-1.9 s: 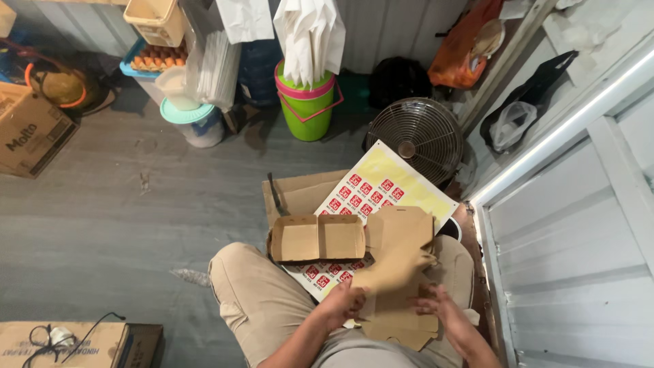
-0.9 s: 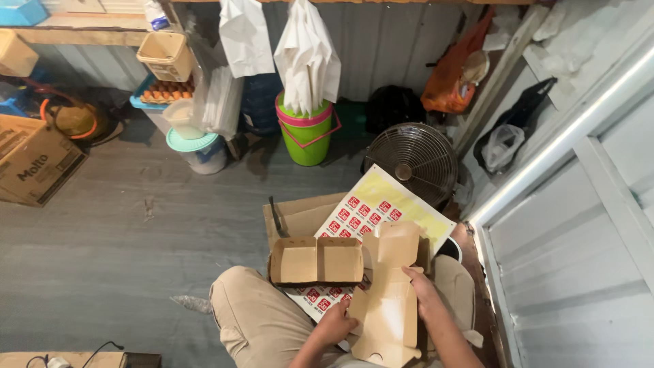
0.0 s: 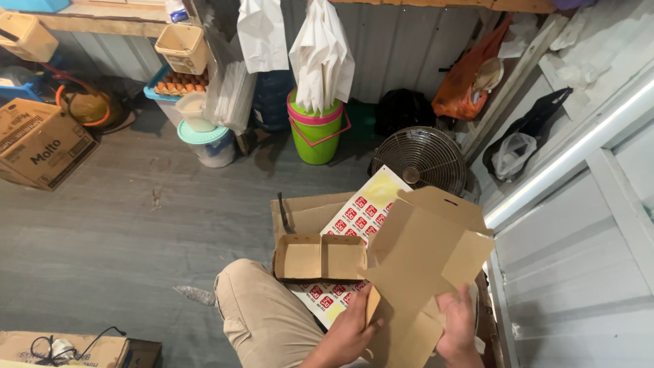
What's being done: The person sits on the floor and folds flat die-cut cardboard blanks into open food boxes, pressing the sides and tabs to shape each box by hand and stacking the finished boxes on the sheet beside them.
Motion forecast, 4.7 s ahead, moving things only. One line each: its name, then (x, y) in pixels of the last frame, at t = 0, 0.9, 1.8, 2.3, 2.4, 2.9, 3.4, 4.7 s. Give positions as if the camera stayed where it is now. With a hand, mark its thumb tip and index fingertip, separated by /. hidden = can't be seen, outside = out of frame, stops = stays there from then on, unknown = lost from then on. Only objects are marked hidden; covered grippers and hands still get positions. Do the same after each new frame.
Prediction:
brown die-cut cardboard box blank: (421, 271) (464, 264) (448, 315) (468, 289) (469, 296) (458, 304) (455, 304) (426, 292)
left hand: (381, 319)/(370, 281) (385, 341)/(393, 300) (377, 331)/(389, 306) (384, 323)/(381, 315) (382, 319)/(376, 315) (384, 318)/(375, 316) (390, 317)/(381, 314) (372, 352)/(376, 311)
right hand: (467, 286)/(424, 270) (458, 283)/(443, 278) (419, 318)/(418, 298) (406, 320)/(408, 298) (404, 320)/(408, 297) (405, 323)/(409, 298) (407, 319)/(404, 300) (394, 324)/(381, 305)

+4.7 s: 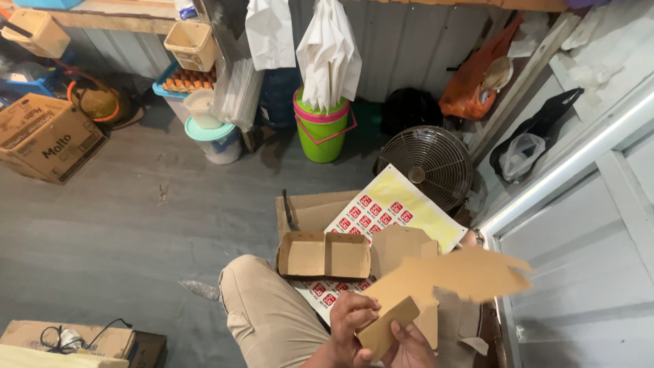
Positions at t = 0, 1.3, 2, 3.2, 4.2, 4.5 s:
brown die-cut cardboard box blank: (429, 291) (369, 299) (370, 298) (365, 307) (423, 300) (429, 313)
left hand: (374, 350)/(378, 309) (358, 359)/(361, 352) (365, 351)/(368, 342) (365, 364)/(360, 356) (357, 305)/(357, 280) (367, 306)/(380, 300)
right hand: (397, 323)/(383, 304) (376, 346)/(374, 353) (381, 344)/(369, 339) (377, 357)/(369, 358) (384, 356)/(373, 323) (384, 362)/(374, 347)

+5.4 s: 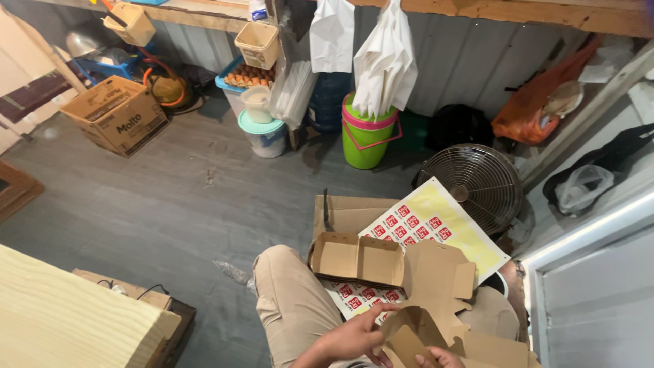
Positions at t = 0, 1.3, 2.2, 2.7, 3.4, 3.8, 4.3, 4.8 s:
brown die-cut cardboard box blank: (439, 342) (445, 359) (456, 365) (460, 362) (447, 361) (457, 319) (497, 326) (498, 322)
left hand: (379, 339)/(399, 308) (396, 365)/(397, 338) outside/(405, 358) outside/(406, 362) outside/(414, 350) outside/(440, 344) (430, 356)/(443, 353) outside/(440, 349)
right hand: (409, 350)/(404, 345) outside outside/(393, 361) outside outside/(409, 365) (458, 357)/(460, 337) (490, 349)/(504, 323) (493, 348)/(513, 317)

